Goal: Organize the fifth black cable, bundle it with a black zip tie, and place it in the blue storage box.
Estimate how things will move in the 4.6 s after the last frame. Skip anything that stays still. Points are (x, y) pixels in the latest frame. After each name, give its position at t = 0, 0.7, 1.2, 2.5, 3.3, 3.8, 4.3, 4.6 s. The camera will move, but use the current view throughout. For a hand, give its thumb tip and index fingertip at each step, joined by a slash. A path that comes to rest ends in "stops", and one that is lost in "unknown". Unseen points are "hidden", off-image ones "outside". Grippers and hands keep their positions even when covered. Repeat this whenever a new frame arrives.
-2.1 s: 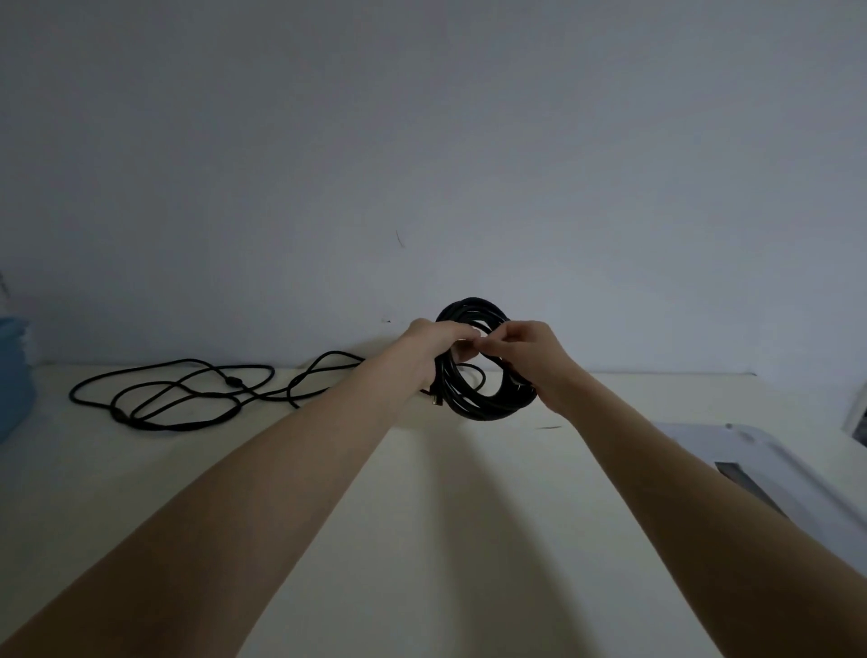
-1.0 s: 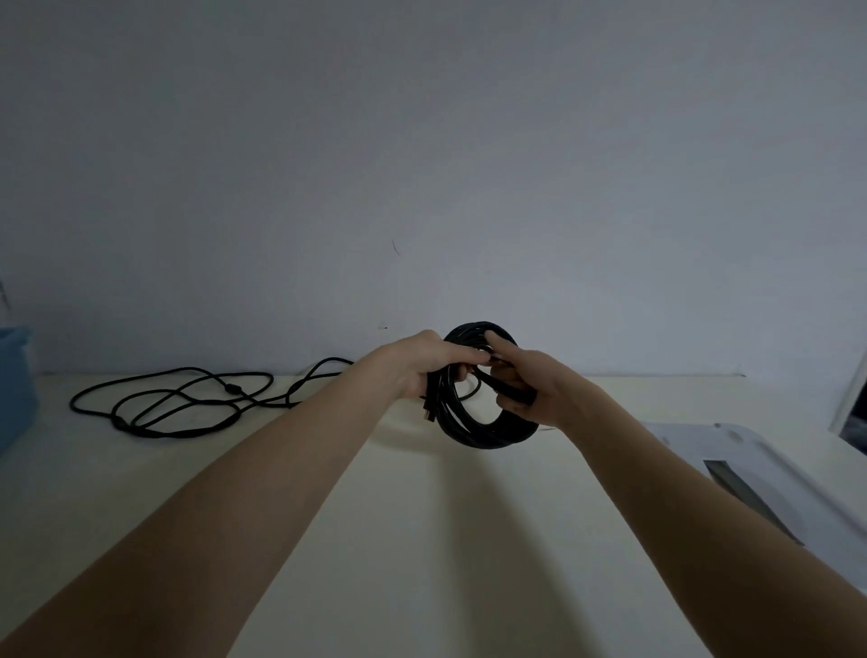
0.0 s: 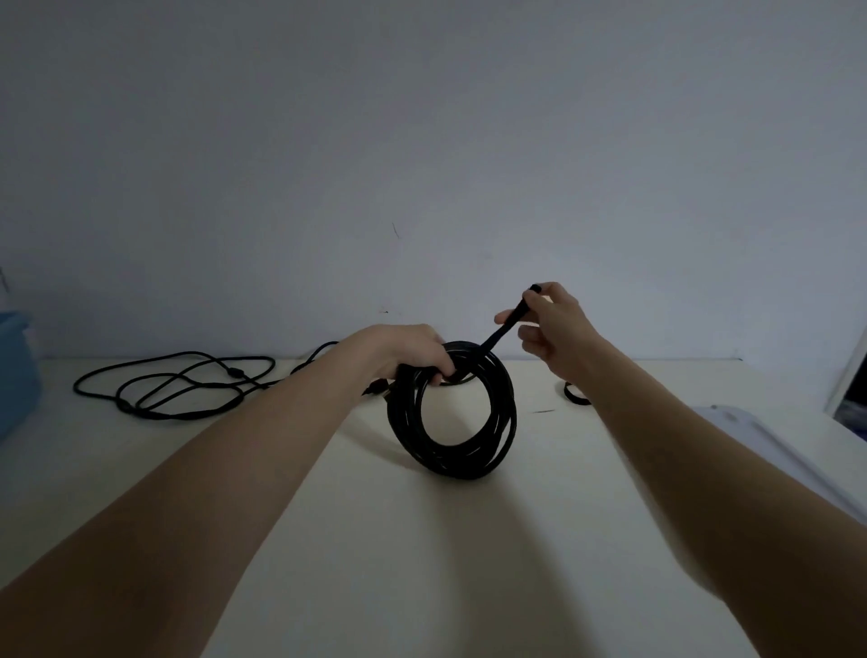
thick black coiled cable: (452, 410) (460, 406) (453, 405) (442, 411) (346, 300) (227, 230) (285, 261) (345, 288)
black cable tie strap: (504, 327) (495, 310) (490, 316) (530, 355) (535, 445) stops
left hand: (445, 375)/(451, 372) (453, 376)/(456, 372) (448, 371)/(453, 373) (456, 327)/(444, 352) (322, 208)/(316, 212) (236, 143)/(206, 152) (295, 206)/(280, 219) (363, 245)/(360, 266)
right hand: (527, 298)/(529, 298) (489, 308)/(483, 313) (483, 315)/(493, 321) (486, 338)/(496, 377) (359, 369)/(348, 337) (349, 346)/(380, 347) (398, 228)/(389, 214) (416, 206)/(408, 200)

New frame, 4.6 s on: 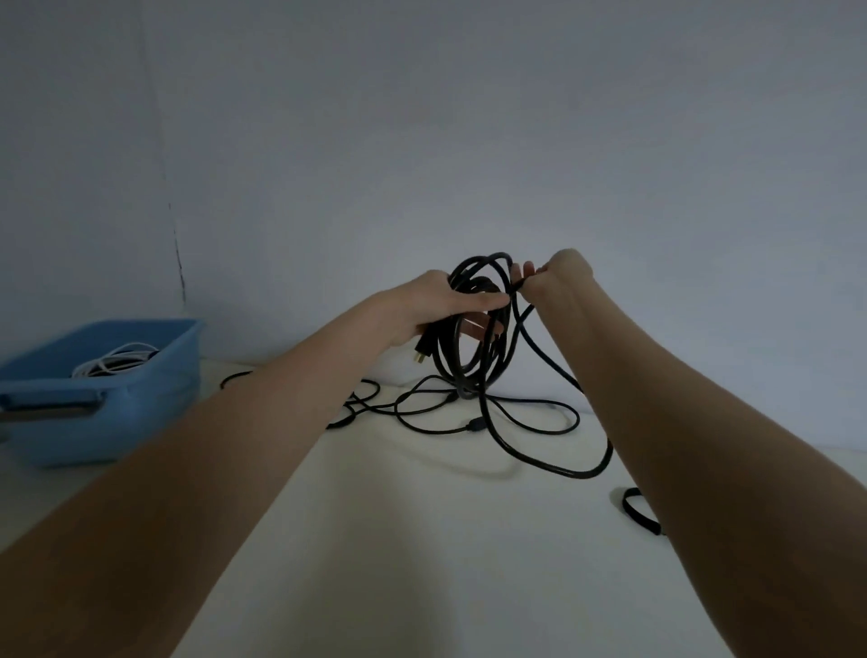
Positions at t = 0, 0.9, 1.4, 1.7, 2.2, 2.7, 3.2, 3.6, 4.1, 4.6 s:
thick black coiled cable: (477, 332) (487, 349) (562, 331) (534, 361) (555, 343) (532, 345) (464, 329) (514, 332) (494, 317) (501, 342)
left hand: (510, 299)/(498, 315) (489, 298)/(474, 292) (479, 331)/(487, 350) (459, 267)/(457, 280) (533, 347)/(521, 351) (500, 312)/(503, 320) (478, 279)/(464, 286) (501, 308)/(503, 304) (481, 256)/(476, 259) (497, 306)/(484, 319)
right hand: (547, 264)/(540, 258) (500, 314)/(519, 314) (603, 324)/(607, 329) (563, 345)/(591, 339) (585, 333)/(598, 329) (544, 350)/(550, 361) (477, 309)/(522, 256) (538, 309)/(545, 307) (520, 327)/(521, 328) (533, 315)/(543, 333)

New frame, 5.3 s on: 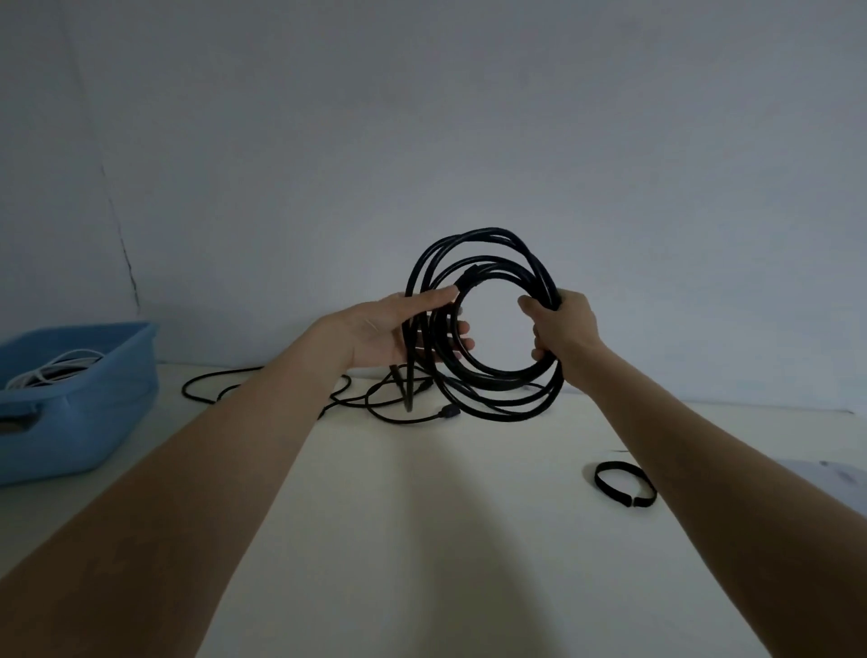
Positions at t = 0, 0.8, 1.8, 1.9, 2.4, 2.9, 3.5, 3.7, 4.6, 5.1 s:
thick black coiled cable: (485, 323) (511, 330) (483, 328) (485, 330) (497, 343) (494, 315) (495, 279) (467, 263) (492, 297) (476, 356)
left hand: (457, 299)/(461, 315) (389, 237)/(371, 269) (440, 145)/(420, 161) (433, 145)/(415, 162) (495, 304)/(497, 282) (453, 276)/(456, 273) (449, 250)/(447, 251) (420, 240)/(417, 243) (455, 288)/(451, 288) (491, 287)/(509, 249)
right hand: (525, 300)/(528, 312) (550, 305)/(561, 311) (491, 299)/(508, 301) (496, 297)/(514, 298) (496, 290)/(498, 284) (539, 277)/(558, 253) (525, 264)/(530, 265) (506, 274)/(524, 307) (515, 298)/(524, 294) (487, 312)/(493, 301)

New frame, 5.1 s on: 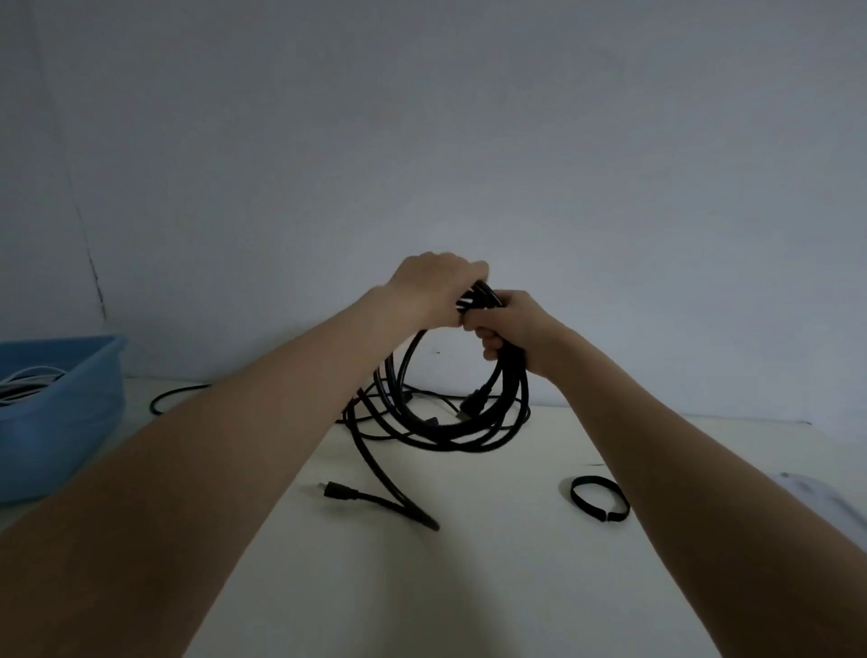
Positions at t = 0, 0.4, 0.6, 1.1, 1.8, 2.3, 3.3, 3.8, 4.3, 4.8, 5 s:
thick black coiled cable: (454, 373) (461, 316) (464, 312) (473, 301) (470, 284) (466, 288) (468, 310) (483, 298) (489, 287) (481, 295) (485, 298)
left hand: (469, 304)/(486, 267) (431, 303)/(429, 310) (433, 280)/(431, 288) (445, 289)/(438, 290) (439, 288)/(434, 303) (433, 260)/(421, 260) (449, 251)/(433, 250) (447, 287)/(440, 286) (462, 256)/(463, 268) (455, 255)/(434, 273) (457, 247)/(434, 271)
right hand: (464, 329)/(470, 320) (500, 277)/(512, 281) (498, 276)/(507, 279) (502, 301)/(508, 303) (484, 302)/(486, 308) (479, 312)/(483, 335) (493, 296)/(499, 301) (519, 301)/(537, 306) (498, 326)/(513, 322) (501, 288)/(526, 307) (506, 293)/(536, 318)

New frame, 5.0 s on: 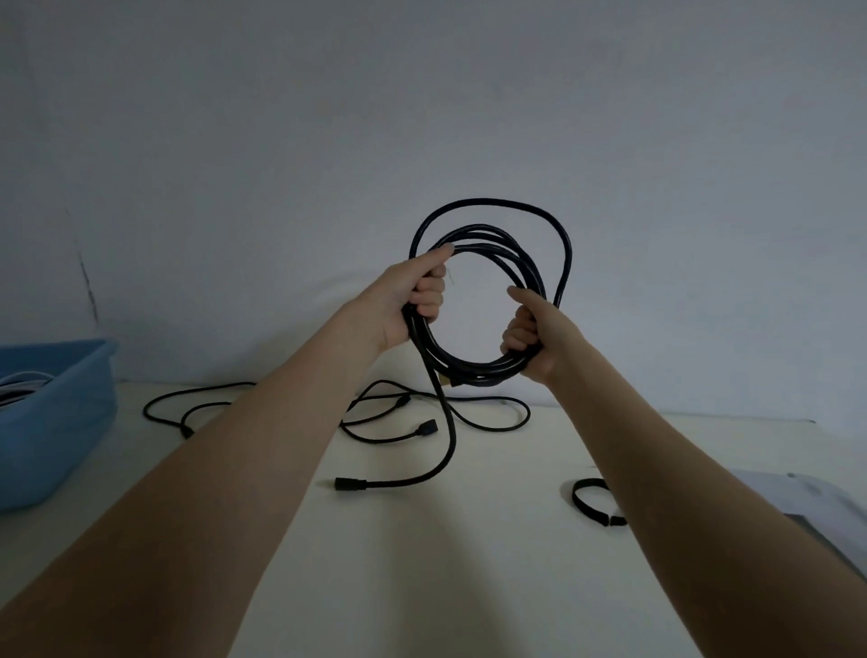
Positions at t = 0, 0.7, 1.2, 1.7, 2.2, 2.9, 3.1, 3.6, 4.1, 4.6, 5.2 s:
thick black coiled cable: (482, 298) (369, 256) (394, 274) (438, 312) (478, 395) (503, 442) (510, 476) (507, 493) (497, 498) stops
black cable tie strap: (596, 502) (596, 502) (596, 502) (596, 502) (596, 502) (596, 502) (596, 502) (596, 502) (606, 502) (525, 403) (530, 404)
left hand: (453, 246)/(430, 271) (334, 197)/(308, 213) (363, 211)/(338, 233) (425, 249)/(400, 267) (447, 359)/(458, 287) (498, 384)/(490, 383) (529, 405)/(499, 418) (519, 425)/(518, 431) (515, 410)/(488, 433) (506, 379)/(492, 434) (513, 441)/(508, 441)
right hand: (504, 292)/(535, 318) (496, 350)/(508, 356) (505, 254)/(470, 286) (463, 309)/(451, 307) (476, 356)/(476, 356) (511, 395)/(514, 386) (519, 430)/(525, 422) (520, 439)/(520, 436) (593, 477)/(613, 480) (519, 398)/(518, 408) (532, 388)/(542, 407)

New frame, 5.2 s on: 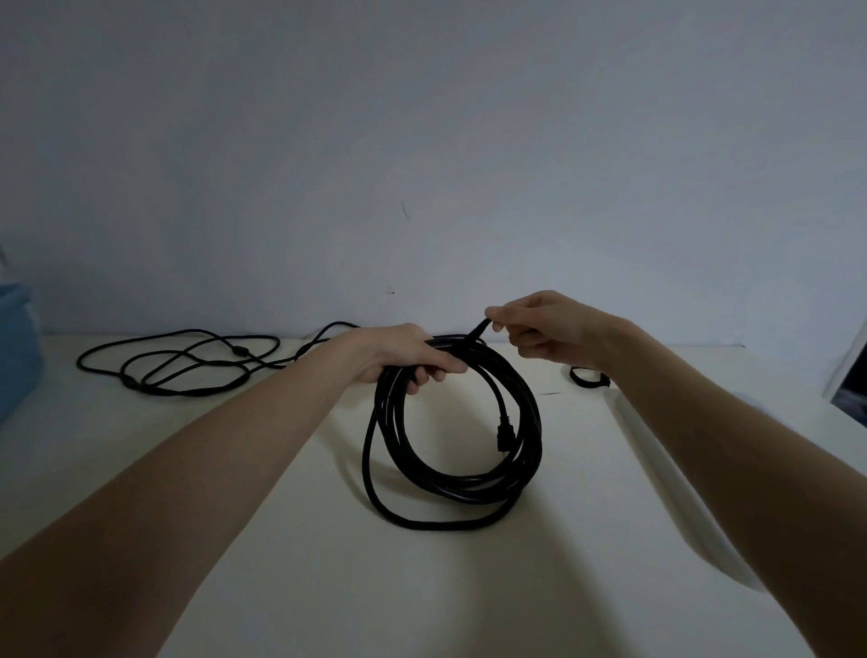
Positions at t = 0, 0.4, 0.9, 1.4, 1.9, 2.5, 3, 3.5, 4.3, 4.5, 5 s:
thick black coiled cable: (455, 427) (455, 432) (459, 430) (470, 432) (472, 430) (467, 411) (452, 385) (441, 380) (453, 391) (456, 387) (457, 383)
black cable tie strap: (478, 330) (477, 335) (477, 319) (486, 315) (483, 320) (483, 337) (428, 316) (418, 312) (451, 301) (456, 293) (468, 294)
left hand: (466, 371)/(461, 372) (463, 334)/(462, 368) (465, 334)/(451, 342) (483, 337)/(471, 340) (479, 356)/(480, 339) (472, 344)/(465, 332) (435, 316)/(433, 309) (432, 304)/(415, 302) (438, 319)/(434, 311) (454, 318)/(441, 301) (464, 314)/(470, 276)
right hand: (483, 317)/(492, 335) (485, 314)/(481, 323) (475, 309)/(495, 308) (479, 311)/(497, 311) (477, 312)/(493, 316) (494, 318)/(491, 320) (424, 327)/(434, 311) (431, 329)/(419, 324) (447, 280)/(457, 287) (451, 277)/(463, 282) (461, 288)/(472, 290)

